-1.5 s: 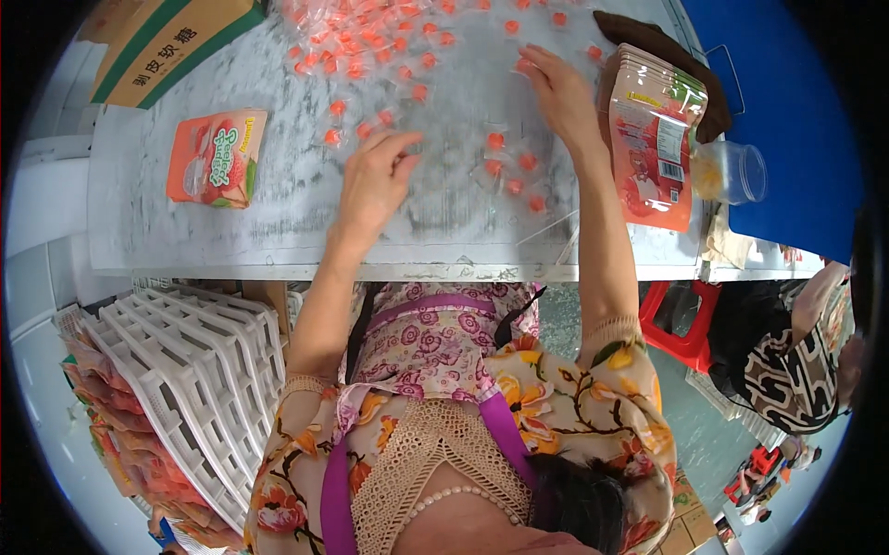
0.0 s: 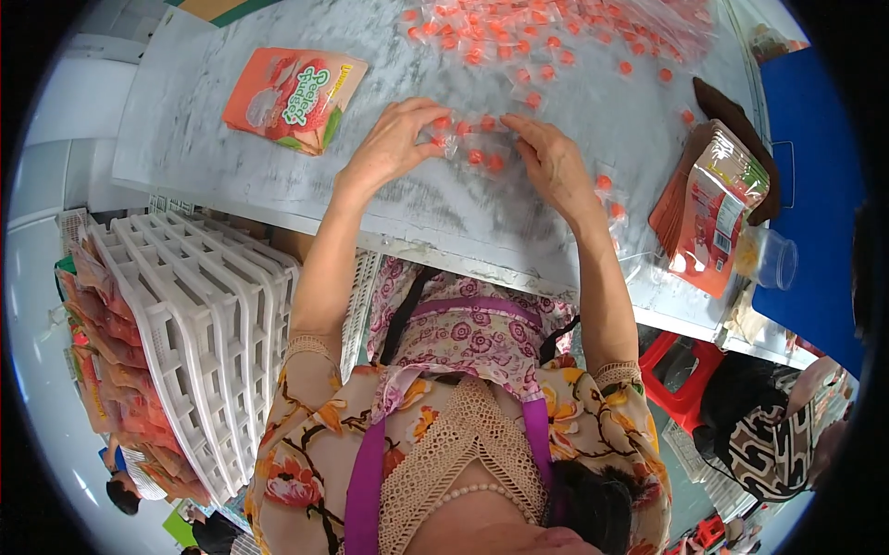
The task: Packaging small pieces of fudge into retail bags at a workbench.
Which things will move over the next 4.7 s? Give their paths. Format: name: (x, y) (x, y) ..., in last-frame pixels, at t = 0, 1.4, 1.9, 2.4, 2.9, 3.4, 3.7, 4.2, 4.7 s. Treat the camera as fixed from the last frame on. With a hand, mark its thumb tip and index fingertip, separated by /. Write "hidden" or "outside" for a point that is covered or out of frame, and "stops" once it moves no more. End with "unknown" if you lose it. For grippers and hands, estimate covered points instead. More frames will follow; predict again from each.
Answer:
orange Peeled Fudge pouch: (294, 99) (294, 99) (294, 99) (294, 99) (294, 99) (294, 99) (293, 92) (361, 101) (389, 109)
bunch of wrapped fudge pieces: (468, 142) (539, 221) stops
bunch of wrapped fudge pieces: hidden (543, 93) (536, 98) (532, 99) (537, 113) (537, 179) stops
left hand: (441, 155)/(446, 111) (501, 76)/(509, 47) (498, 88)/(511, 63) (497, 87)/(521, 63) (501, 104)/(525, 86) (356, 116)/(350, 86) (334, 126)/(322, 108) (378, 161)/(367, 162) (364, 136)/(375, 124)
right hand: (525, 142)/(508, 118) (585, 93)/(564, 68) (577, 103)/(553, 79) (562, 86)/(532, 62) (559, 94)/(532, 72) (633, 196)/(631, 171) (573, 225)/(568, 202) (412, 173)/(387, 148) (428, 196)/(412, 181)

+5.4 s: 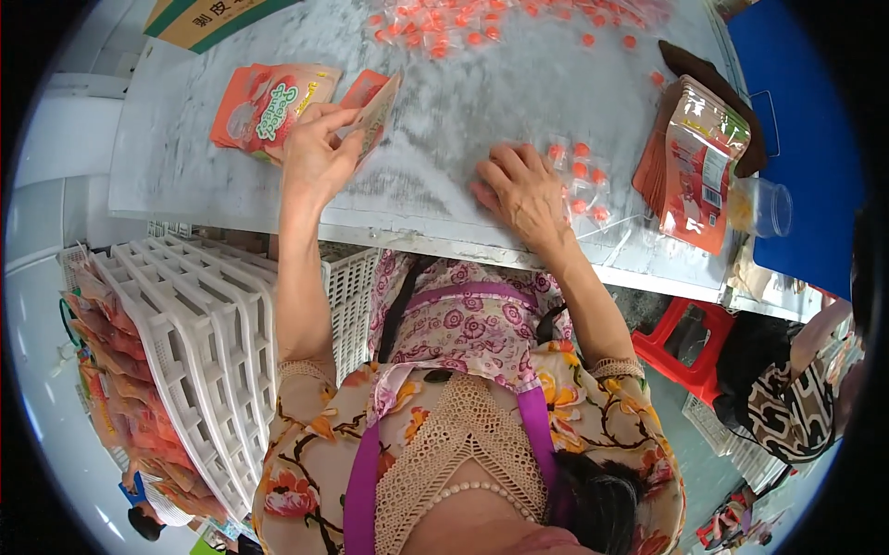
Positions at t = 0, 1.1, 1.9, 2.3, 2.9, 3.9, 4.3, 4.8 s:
orange Peeled Fudge pouch: (364, 114) (428, 132) (444, 139) (440, 134) (422, 137) (397, 135) (415, 118) (391, 103)
bunch of wrapped fudge pieces: (517, 187) (511, 139) hidden hidden hidden hidden hidden hidden
bunch of wrapped fudge pieces: (517, 164) (517, 128) hidden hidden hidden hidden hidden hidden
left hand: (357, 132)/(357, 112) (473, 125)/(488, 111) (498, 128)/(502, 110) (507, 122)/(510, 107) (489, 115)/(496, 107) (461, 95)/(471, 87) (460, 82)/(470, 66) (460, 69)/(469, 55)
right hand: (479, 194)/(483, 169) (535, 94)/(532, 99) (526, 116)/(525, 98) (524, 116)/(536, 89) (507, 110)/(517, 64) (502, 112)/(478, 66) (500, 81)/(474, 24) (491, 79)/(477, 27)

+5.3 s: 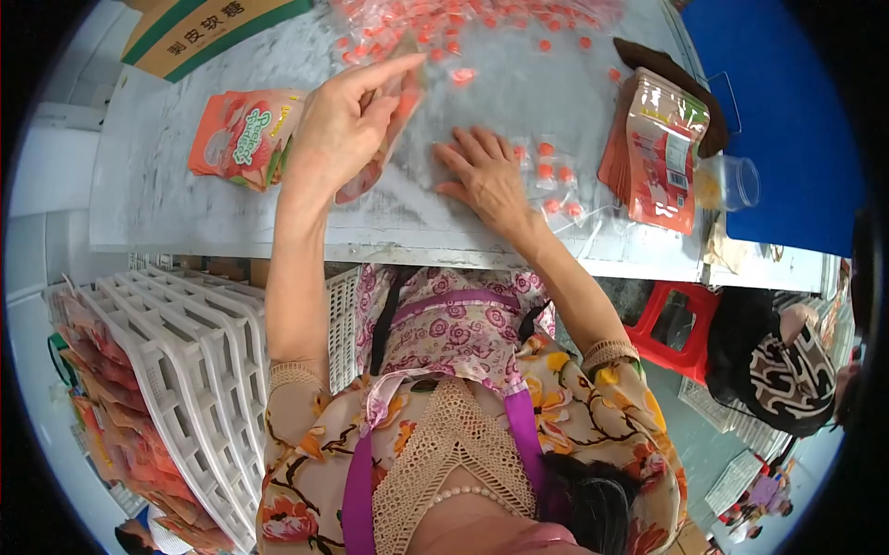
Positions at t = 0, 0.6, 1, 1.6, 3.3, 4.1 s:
orange Peeled Fudge pouch: (386, 128) (378, 127) (411, 133) (434, 144) (474, 140) (418, 132)
bunch of wrapped fudge pieces: (553, 178) (553, 178) (553, 178) (549, 182) (516, 119) hidden
left hand: (389, 93)/(413, 59) (363, 107)/(381, 65) (394, 113)/(416, 77) (422, 129)/(446, 94) (457, 104)/(467, 77) (395, 102)/(401, 64)
right hand: (448, 176)/(448, 145) (439, 120)/(441, 107) (548, 161)/(552, 147) (502, 209)/(515, 159) (498, 113)/(492, 88) (492, 91)/(475, 81)

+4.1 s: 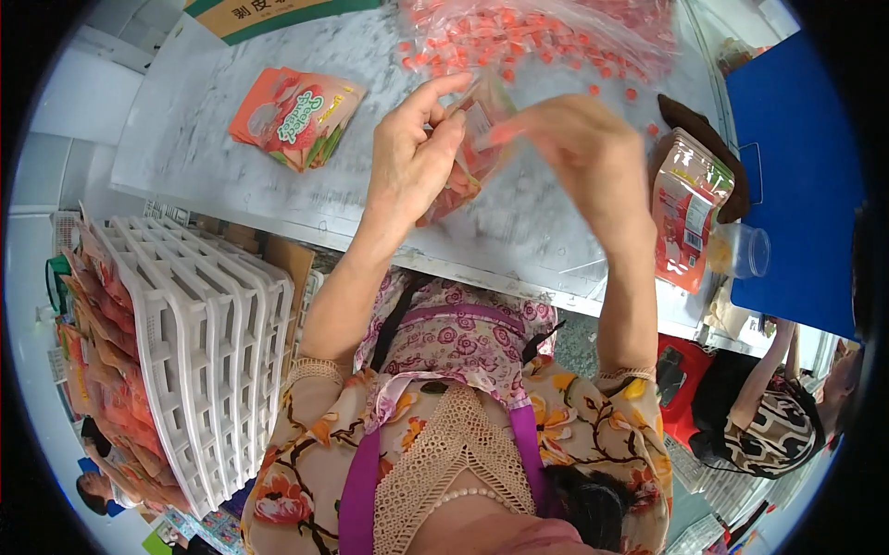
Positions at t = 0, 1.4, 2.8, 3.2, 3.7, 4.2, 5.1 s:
orange Peeled Fudge pouch: (469, 150) (444, 188) (276, 199) (205, 111) (90, 220) (95, 214) (92, 255)
left hand: (455, 117)/(468, 83) (431, 171)/(438, 149) (222, 165)/(227, 137) (132, 200)/(123, 190) (93, 282)/(90, 278) (80, 284)/(80, 287) (79, 255)/(77, 240)
right hand: (545, 128)/(532, 115) (507, 162)/(513, 153) (314, 114)/(317, 101) (205, 46)/(204, 33) (76, 167)/(86, 154) (84, 158)/(93, 143) (80, 234)/(91, 229)

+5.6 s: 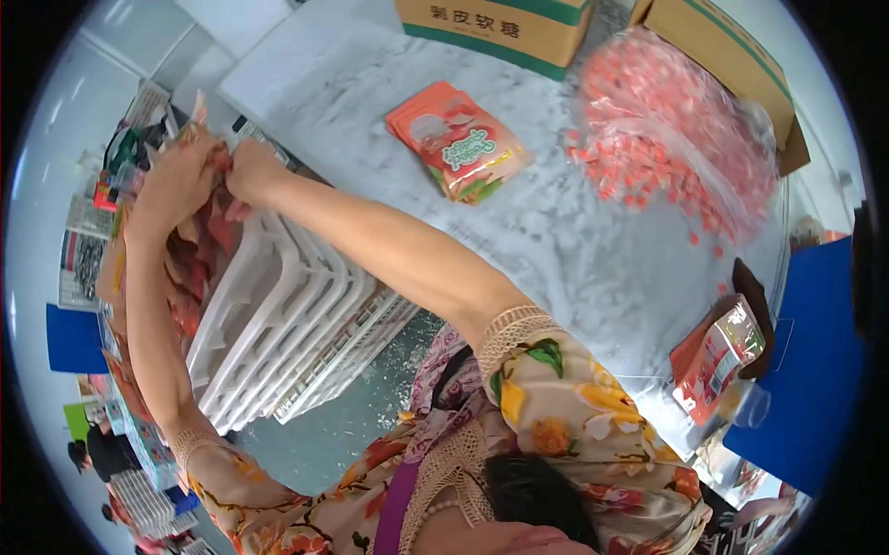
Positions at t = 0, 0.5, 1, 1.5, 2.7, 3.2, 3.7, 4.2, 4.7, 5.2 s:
bunch of wrapped fudge pieces: hidden (643, 178) (622, 285) (615, 306) (619, 317) (621, 322) (625, 329) stops
bunch of wrapped fudge pieces: hidden hidden hidden (569, 216) (569, 216) (569, 216) (559, 216) (549, 216) (563, 217) (608, 281)
left hand: (210, 160)/(217, 141) (292, 169)/(304, 137) (585, 250)/(600, 234) (605, 275)/(627, 257) (609, 259)/(624, 253) (571, 325)/(612, 284) (593, 259)/(609, 230) (536, 195)/(541, 188) (547, 222)/(563, 187) (584, 295)/(608, 262)
right hand: (226, 177)/(236, 185) (631, 179)/(638, 164) (660, 273)/(651, 260) (638, 289)/(642, 269) (675, 338)/(677, 325) (651, 333)/(653, 313) (651, 302)/(649, 280) (607, 228)/(594, 207) (643, 225)/(638, 200) (632, 285)/(622, 265)

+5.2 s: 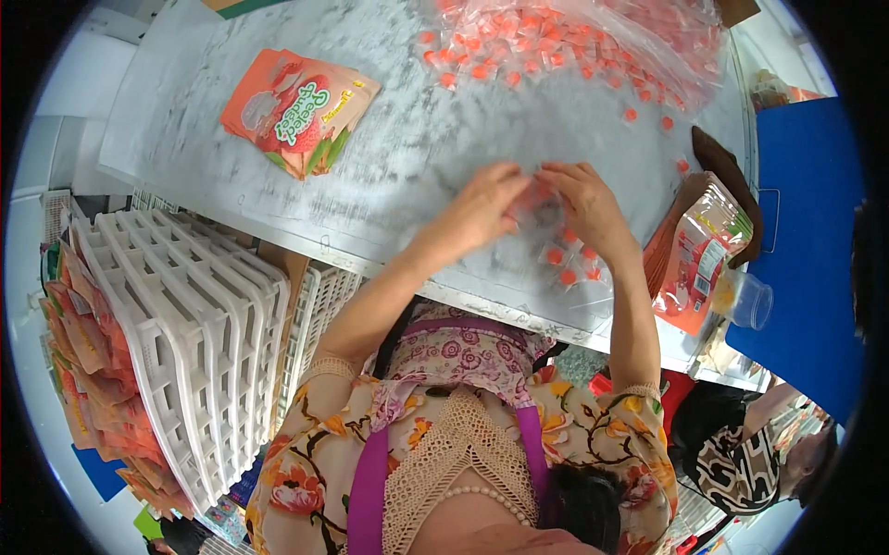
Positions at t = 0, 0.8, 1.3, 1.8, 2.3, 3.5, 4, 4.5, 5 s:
orange Peeled Fudge pouch: (299, 111) (299, 111) (299, 111) (299, 111) (299, 111) (325, 100) (306, 149) (273, 158) (385, 135)
bunch of wrapped fudge pieces: (532, 198) (546, 220) stops
bunch of wrapped fudge pieces: hidden (481, 116) (474, 133) (475, 125) (481, 158) (506, 208) (506, 208) (506, 208) (483, 200)
left hand: (508, 223)/(525, 175) (454, 107)/(458, 79) (440, 100)/(452, 83) (453, 101)/(471, 73) (453, 140)/(476, 125) (343, 152)/(322, 149) (311, 192)/(312, 188) (247, 190)/(259, 156) (370, 155)/(380, 128)
right hand: (567, 194)/(545, 173) (534, 97)/(514, 71) (526, 96)/(499, 71) (521, 96)/(488, 73) (529, 138)/(497, 122) (417, 210)/(394, 186) (348, 214)/(345, 202) (415, 212)/(451, 152) (461, 186)/(456, 169)

